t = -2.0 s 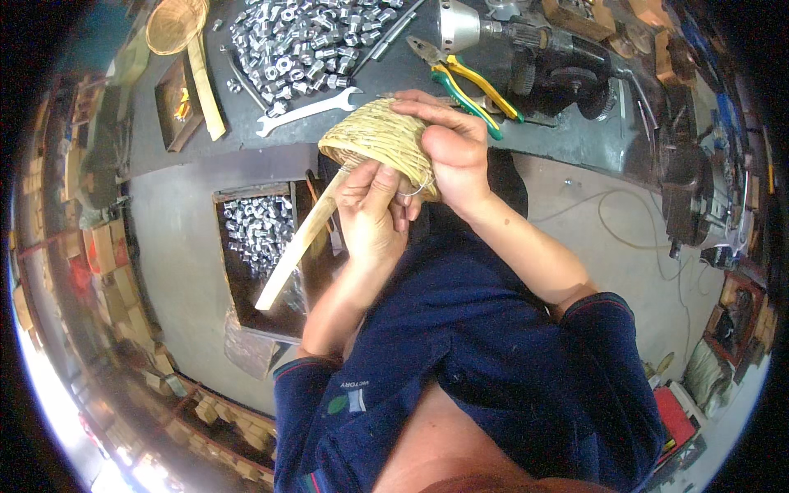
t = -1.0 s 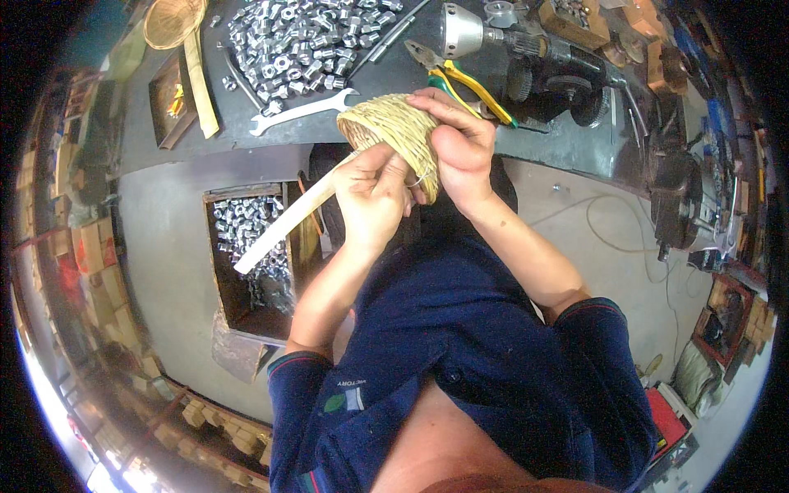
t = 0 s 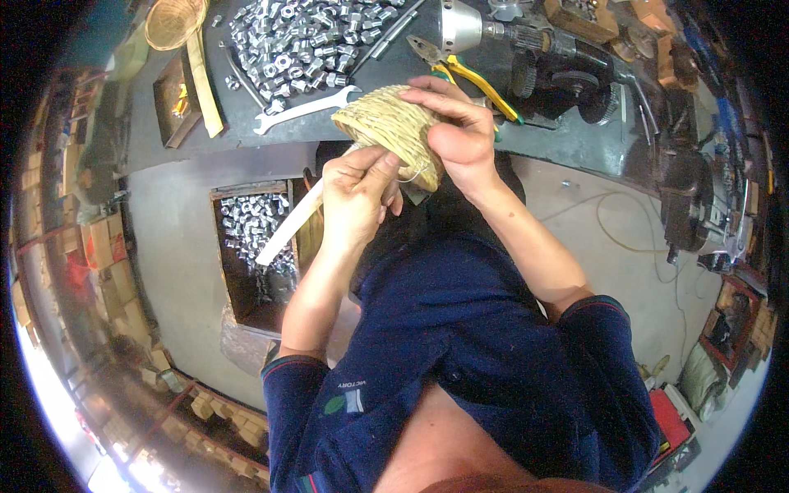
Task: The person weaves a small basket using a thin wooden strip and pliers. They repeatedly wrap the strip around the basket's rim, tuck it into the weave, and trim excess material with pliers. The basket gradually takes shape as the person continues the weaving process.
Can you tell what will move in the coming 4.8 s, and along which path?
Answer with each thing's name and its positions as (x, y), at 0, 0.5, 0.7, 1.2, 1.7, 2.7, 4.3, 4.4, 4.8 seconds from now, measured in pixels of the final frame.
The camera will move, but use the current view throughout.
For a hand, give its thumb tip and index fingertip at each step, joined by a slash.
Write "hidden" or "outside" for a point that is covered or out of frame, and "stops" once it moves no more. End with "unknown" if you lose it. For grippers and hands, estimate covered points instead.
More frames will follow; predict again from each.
woven bamboo basket with long handle: (390, 128) (395, 124) (396, 124) (401, 123) (398, 127) (267, 198) (288, 183) (287, 185) (293, 191)
green and yellow pliers: (459, 71) (459, 71) (459, 71) (459, 71) (459, 71) (439, 64) (398, 284) (391, 296) (387, 307)
left hand: (396, 152)/(406, 166) (391, 139)/(402, 143) (393, 138)/(403, 150) (385, 135)/(403, 132) (385, 123)/(401, 122) (230, 204)/(252, 225) (303, 226)/(307, 200) (304, 232)/(309, 205) (311, 245)/(316, 224)
right hand: (424, 127)/(406, 95) (429, 160)/(408, 119) (431, 154)/(410, 114) (441, 148)/(414, 107) (428, 154)/(410, 107) (440, 96)/(445, 92) (458, 301)/(426, 297) (461, 336)/(420, 305) (483, 340)/(438, 339)

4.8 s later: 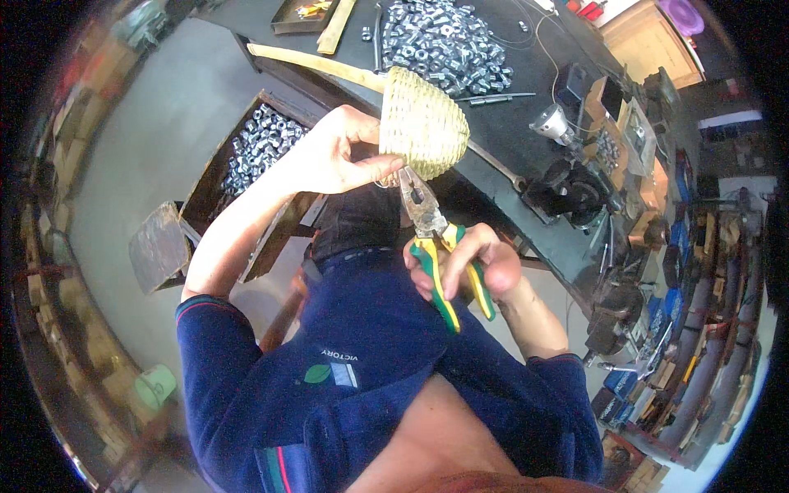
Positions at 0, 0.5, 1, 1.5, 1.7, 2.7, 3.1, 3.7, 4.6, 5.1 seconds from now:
woven bamboo basket with long handle: (419, 123) (410, 117) (449, 156) (464, 195) (463, 193) (443, 186) (436, 194) (431, 188) (420, 183) (423, 185)
green and yellow pliers: (436, 238) (486, 248) (494, 230) (514, 274) (509, 291) (501, 312) (508, 295) (504, 311) (507, 315) (515, 319)
left hand: (394, 166)/(405, 157) (400, 148)/(408, 135) (430, 155)/(436, 143) (472, 203)/(460, 194) (468, 210)/(453, 201) (458, 227)/(454, 217) (445, 237)/(427, 228) (436, 233)/(423, 230) (413, 220)/(413, 209) (412, 216)/(411, 205)
right hand: (517, 277)/(445, 293) (558, 285)/(506, 301) (550, 262)/(519, 281) (547, 295)/(532, 315) (539, 312)/(523, 331) (532, 334)/(525, 348) (539, 313)/(529, 331) (526, 335)/(521, 341) (528, 344)/(532, 348) (530, 347)/(527, 351)

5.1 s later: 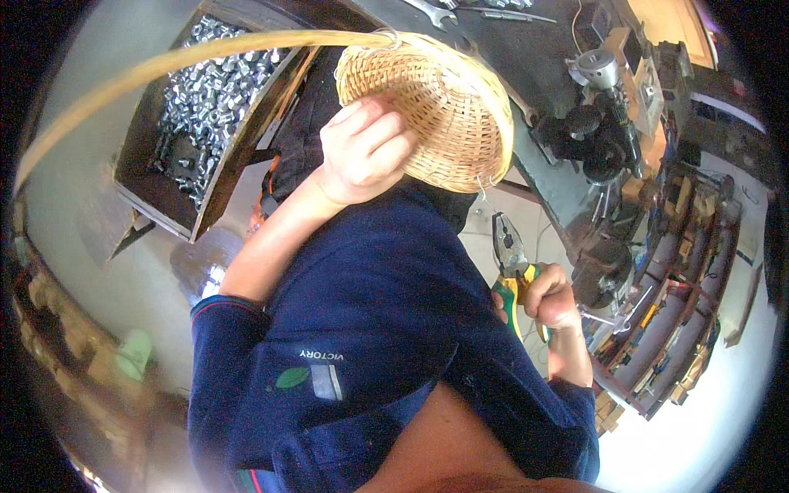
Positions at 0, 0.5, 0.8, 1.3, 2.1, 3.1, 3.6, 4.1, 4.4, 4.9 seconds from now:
woven bamboo basket with long handle: (427, 111) (446, 87) outside (405, 36) (391, 76) (388, 68) (396, 54) (371, 55) (358, 64) (321, 151)
green and yellow pliers: (517, 274) (516, 263) (521, 223) (540, 85) (484, 65) (484, 71) (504, 74) (489, 71) (486, 100) (470, 161)
left hand: (407, 150)/(409, 137) (404, 140)/(415, 132) (355, 59)/(372, 41) (323, 81)/(332, 72) (370, 157)/(364, 128) (367, 146)/(375, 111) (367, 136)/(369, 99) (347, 132)/(348, 106) (354, 117)/(356, 83) (290, 106)/(328, 76)
right hand: (537, 316)/(529, 313) (538, 312)/(535, 308) (563, 277)/(506, 264) (529, 139)/(502, 82) (457, 105)/(456, 91) (443, 109)/(449, 88) (447, 109)/(459, 83) (428, 106)/(438, 79) (429, 133)/(425, 87) (465, 186)/(472, 177)

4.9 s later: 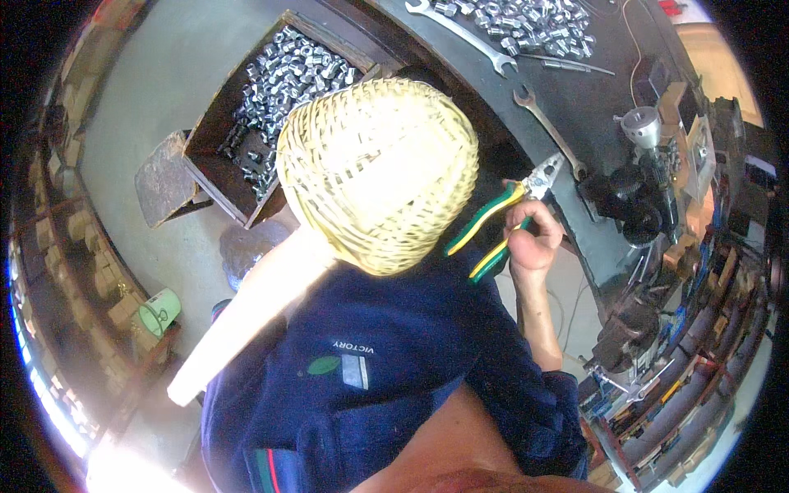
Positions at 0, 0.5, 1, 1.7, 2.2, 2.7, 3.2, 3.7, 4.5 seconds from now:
woven bamboo basket with long handle: (377, 175) (415, 56) (445, 33) (443, 33) (460, 56) (481, 79) (516, 121) (518, 128) (509, 129)
green and yellow pliers: (513, 207) (504, 201) (479, 203) (509, 183) (503, 191) (512, 205) (546, 263) (542, 261) (521, 252)
left hand: (356, 130)/(393, 109) (397, 97)/(405, 81) (440, 60)/(444, 50) (434, 76)/(440, 76) (465, 88)/(477, 103) (468, 112)/(494, 136) (498, 145)/(520, 178) (504, 152)/(501, 215) (506, 168)/(499, 220)
right hand: (504, 229)/(512, 222) (553, 254)/(498, 229) (543, 227)/(460, 208) (553, 211)/(489, 170) (532, 214)/(485, 187) (528, 232)/(492, 214) (577, 295)/(517, 272) (549, 290)/(516, 269) (495, 290)/(496, 253)

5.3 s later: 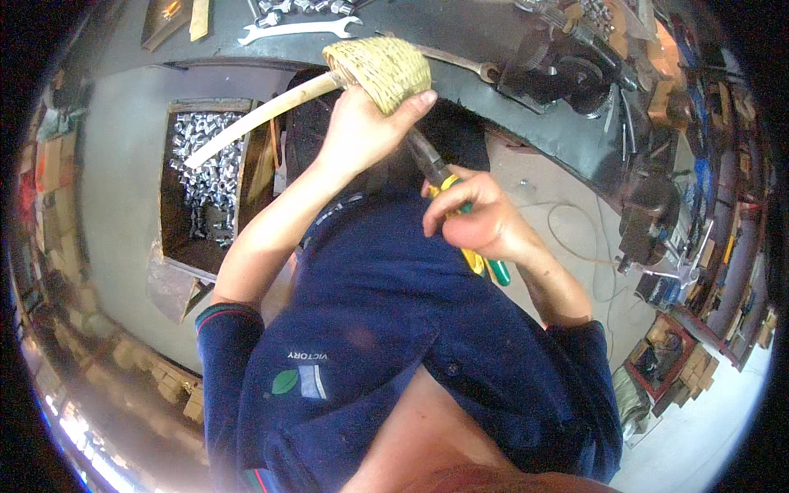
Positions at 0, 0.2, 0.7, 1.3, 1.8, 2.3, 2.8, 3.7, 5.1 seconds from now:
woven bamboo basket with long handle: (382, 73) (385, 74) (368, 67) (334, 66) (360, 92) (307, 37) (318, 40) (323, 68) (349, 75)
green and yellow pliers: (449, 187) (450, 189) (421, 258) (465, 205) (440, 179) (420, 157) (423, 154) (406, 168) (421, 168)
left hand: (421, 95)/(414, 86) (427, 84)/(424, 77) (370, 37)/(356, 33) (311, 15)/(330, 21) (353, 55)/(367, 55) (322, 44)/(330, 31) (343, 60)/(347, 50) (355, 97)/(351, 86) (376, 90)/(372, 89)
right hand: (448, 232)/(435, 230) (442, 237)/(439, 233) (435, 290)/(434, 278) (456, 229)/(438, 200) (458, 206)/(436, 128) (429, 189)/(391, 154) (415, 188)/(401, 156) (392, 181)/(389, 170) (405, 185)/(399, 170)

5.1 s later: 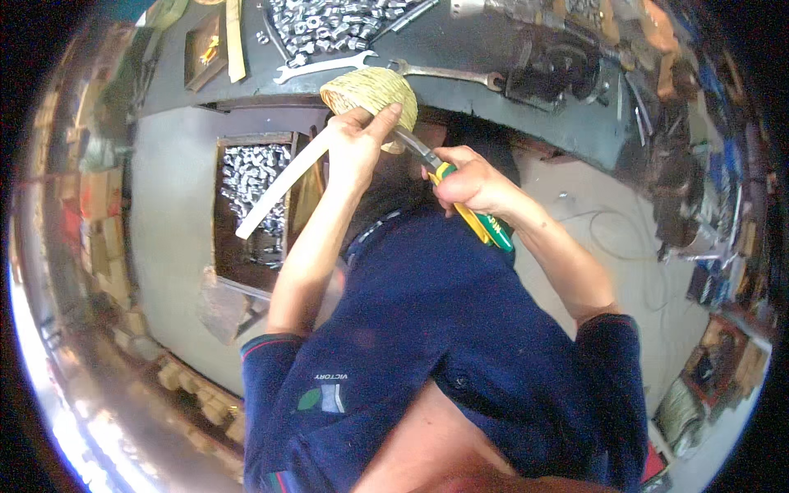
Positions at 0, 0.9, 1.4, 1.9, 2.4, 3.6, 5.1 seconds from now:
woven bamboo basket with long handle: (372, 101) (387, 101) (376, 84) (474, 119) (429, 80) (318, 64) (309, 55)
green and yellow pliers: (446, 175) (471, 177) (480, 122) (489, 104) (488, 96) (380, 123) (414, 178)
left hand: (396, 111)/(395, 112) (441, 124)/(427, 119) (437, 113)/(425, 113) (526, 156)/(534, 129) (421, 138)/(421, 129) (297, 100)/(317, 85) (305, 97)/(333, 88)
right hand: (433, 191)/(427, 180) (471, 170)/(465, 171) (489, 124)/(467, 105) (508, 127)/(448, 106) (504, 112)/(480, 88) (396, 117)/(358, 85) (436, 173)/(390, 170)

